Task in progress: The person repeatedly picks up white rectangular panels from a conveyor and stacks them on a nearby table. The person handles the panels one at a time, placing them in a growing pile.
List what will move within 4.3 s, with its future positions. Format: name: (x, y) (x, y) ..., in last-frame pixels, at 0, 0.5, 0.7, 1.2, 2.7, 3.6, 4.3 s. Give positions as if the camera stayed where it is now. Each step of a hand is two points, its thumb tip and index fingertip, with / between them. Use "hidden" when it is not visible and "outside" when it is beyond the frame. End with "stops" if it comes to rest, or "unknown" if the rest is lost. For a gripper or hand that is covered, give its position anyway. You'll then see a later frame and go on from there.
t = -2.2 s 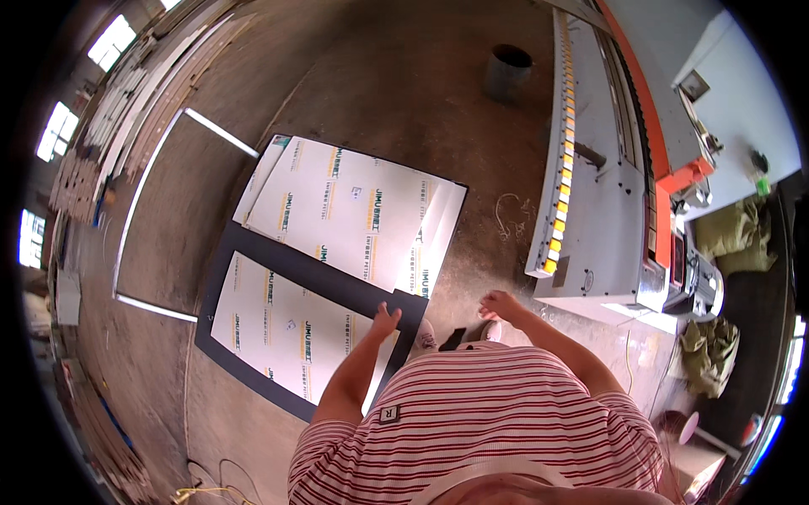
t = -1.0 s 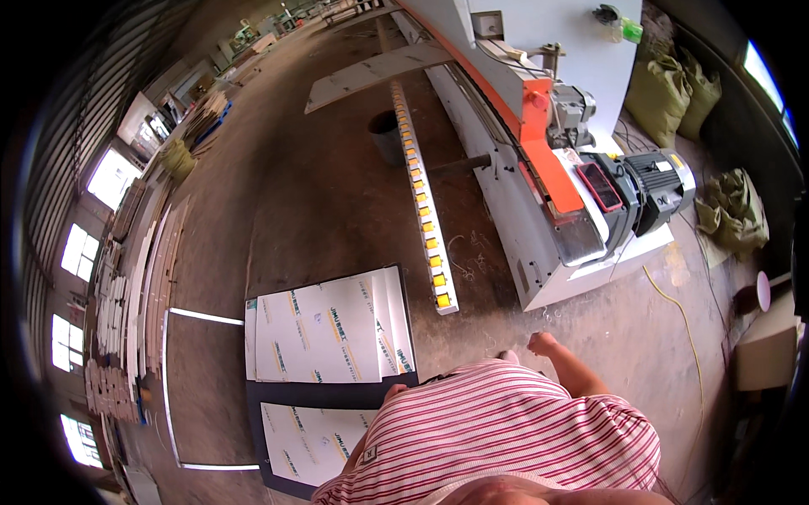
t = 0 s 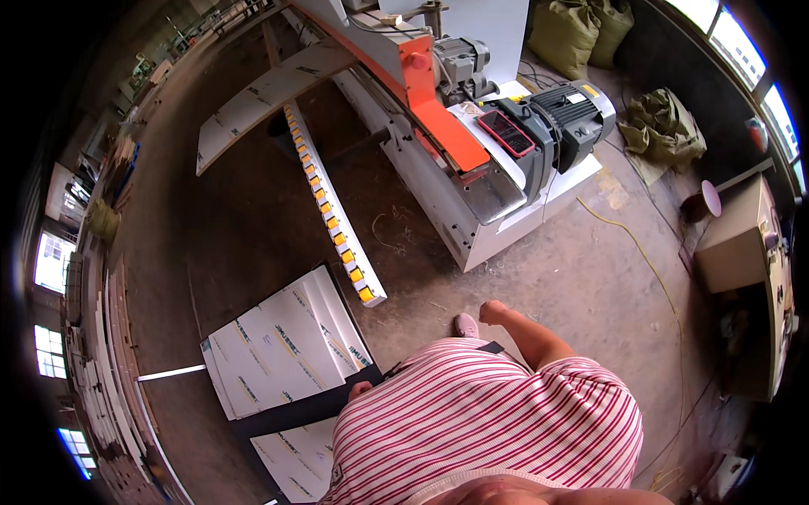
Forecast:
white panel with printed film: (268, 97) (268, 97) (268, 97) (268, 97) (353, 230) (357, 350) (300, 385)
left hand: (374, 385)/(366, 377) (376, 387)/(370, 382) (371, 382)/(371, 382) (344, 360)/(349, 361) (297, 314)/(304, 305) (352, 399)/(353, 388) (344, 396)/(349, 387)
right hand: (483, 321)/(486, 320) (485, 321)/(490, 321) (489, 323)/(492, 323) (492, 325)/(493, 324) (520, 186)/(529, 180) (471, 257)/(479, 258) (369, 348)/(375, 341)

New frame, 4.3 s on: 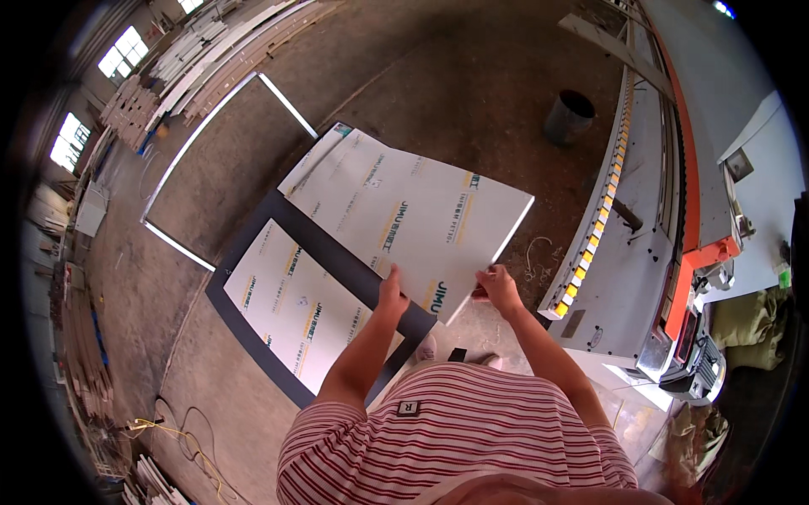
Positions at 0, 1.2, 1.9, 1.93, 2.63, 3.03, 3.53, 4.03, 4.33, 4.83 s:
white panel with printed film: (402, 223) (502, 201) stops
white panel with printed film: (617, 50) (617, 50) (617, 50) (617, 50) (617, 50) (617, 50) (617, 50) (617, 50) (554, 162) (539, 206)
left hand: (399, 270)/(407, 269) (433, 285)/(430, 283) (422, 294)/(418, 293) (422, 294)/(419, 292) (422, 289)/(418, 289) (427, 273)/(425, 275) (444, 226)/(444, 230) (478, 159)/(481, 166) (486, 144)/(490, 153) (462, 193)/(467, 193)
right hand: (483, 275)/(487, 276) (522, 351)/(523, 350) (519, 349)/(520, 353) (519, 347)/(520, 352) (520, 353)/(520, 358) (518, 360)/(519, 361) (520, 361)/(519, 364) (524, 373)/(525, 374) (553, 361)/(550, 362) (661, 340)/(655, 346)

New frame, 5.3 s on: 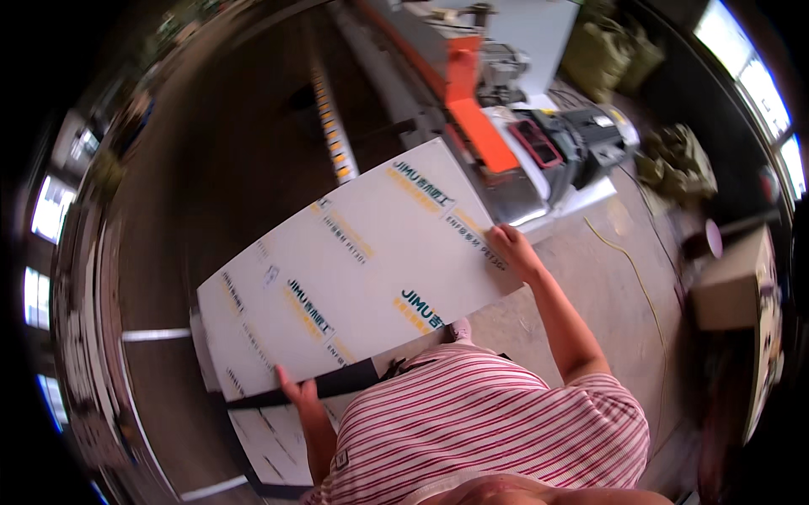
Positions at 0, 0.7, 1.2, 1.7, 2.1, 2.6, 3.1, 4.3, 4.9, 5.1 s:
white panel with printed film: (348, 275) (290, 358) (129, 362) (129, 346) (201, 353) (277, 336) (269, 323) stops
left hand: (280, 366)/(288, 353) (332, 375)/(335, 361) (199, 402)/(195, 381) (180, 402)/(179, 377) (251, 392)/(251, 375) (305, 366)/(307, 359) (372, 402)/(373, 404) (348, 358)/(350, 358) (349, 360)/(351, 361) (340, 348)/(342, 349)
right hand: (499, 230)/(496, 238) (429, 291)/(434, 287) (210, 427)/(161, 364) (166, 439)/(132, 369) (194, 288)/(215, 286) (345, 273)/(344, 274) (430, 318)/(433, 320) (484, 316)/(483, 316) (497, 322)/(494, 317) (491, 319)/(491, 317)

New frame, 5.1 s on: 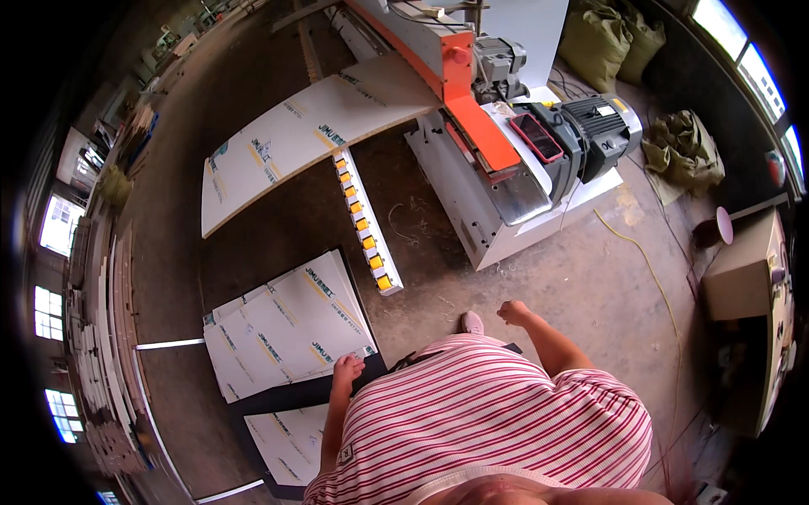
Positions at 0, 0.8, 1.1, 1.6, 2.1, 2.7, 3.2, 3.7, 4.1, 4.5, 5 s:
white panel with printed film: (307, 130) (307, 130) (343, 204) (359, 257) (399, 292) (331, 339) (286, 343) stops
left hand: (352, 355)/(355, 355) (276, 270)/(292, 269) (274, 276)/(286, 271) (288, 349)/(299, 342) (341, 377)/(340, 374) (337, 374)/(339, 366) (367, 387)/(368, 392) (349, 375)/(350, 375) (352, 375)/(356, 377) (351, 377)/(357, 383) (321, 361)/(327, 353)
right hand: (499, 317)/(500, 315) (518, 304)/(519, 300) (549, 213)/(549, 213) (525, 221)/(544, 216) (526, 228)/(526, 236) (430, 284)/(440, 288) (427, 339)/(428, 336) (447, 313)/(450, 315) (463, 329)/(461, 325) (440, 296)/(442, 299) (438, 293)/(439, 296)

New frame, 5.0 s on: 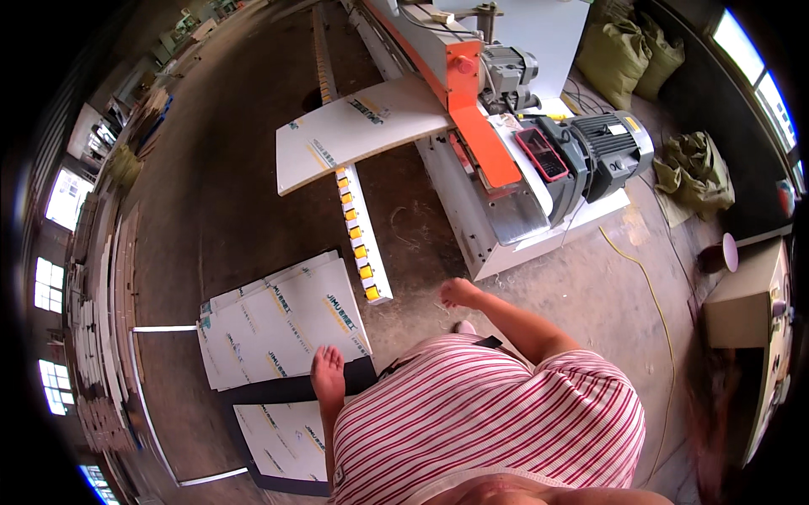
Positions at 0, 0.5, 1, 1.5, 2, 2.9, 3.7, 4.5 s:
short white panel with printed film: (358, 129) (358, 129) (379, 244) (253, 323) (241, 336) (245, 342) (243, 361) (241, 414)
left hand: (318, 355)/(325, 347) (401, 249)/(410, 245) (420, 252)/(416, 248) (313, 350)/(313, 333) (129, 312)/(129, 297) (128, 334)/(122, 325) (139, 343)/(130, 335) (279, 387)/(281, 368)
right hand: (442, 295)/(442, 299) (499, 317)/(500, 320) (575, 269)/(568, 276) (480, 259)/(479, 237) (355, 276)/(342, 251) (360, 325)/(363, 332) (369, 331)/(363, 340) (393, 340)/(378, 327)

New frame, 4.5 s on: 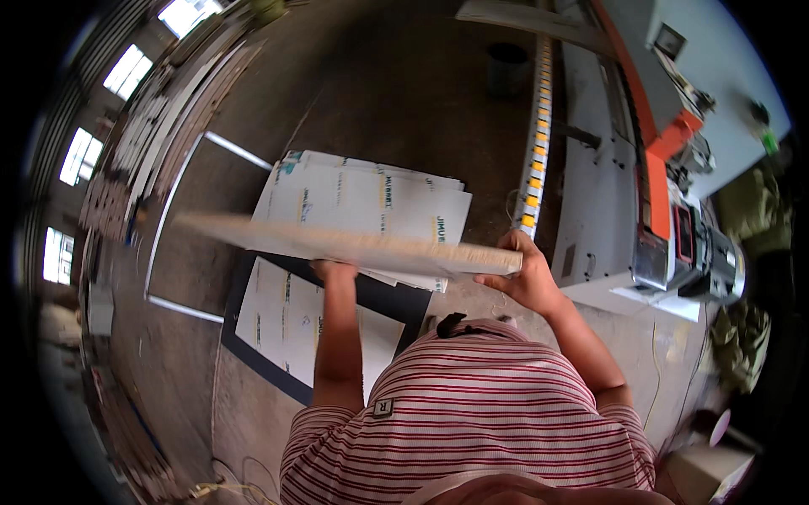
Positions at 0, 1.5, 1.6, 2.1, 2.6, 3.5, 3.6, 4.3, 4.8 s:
short white panel with printed film: (348, 250) (318, 334) (315, 327) (303, 300) stops
narrow white panel with printed film: (537, 21) (537, 21) (537, 21) (537, 21) (566, 129) (470, 223) (460, 231) (374, 199) (370, 201)
left hand: (318, 258)/(331, 242) (329, 383)/(339, 380) (339, 367)/(333, 374) (405, 204)/(413, 207) (447, 138)/(450, 139) (384, 239)/(389, 238) (387, 242)/(391, 240) (338, 240)/(349, 241) (389, 304)/(388, 301)
right hand: (489, 277)/(486, 257) (429, 324)/(429, 329) (452, 316)/(451, 319) (513, 298)/(507, 301) (565, 299)/(560, 298) (602, 276)/(599, 281) (597, 277)/(594, 282) (452, 223)/(456, 227) (497, 279)/(500, 283)

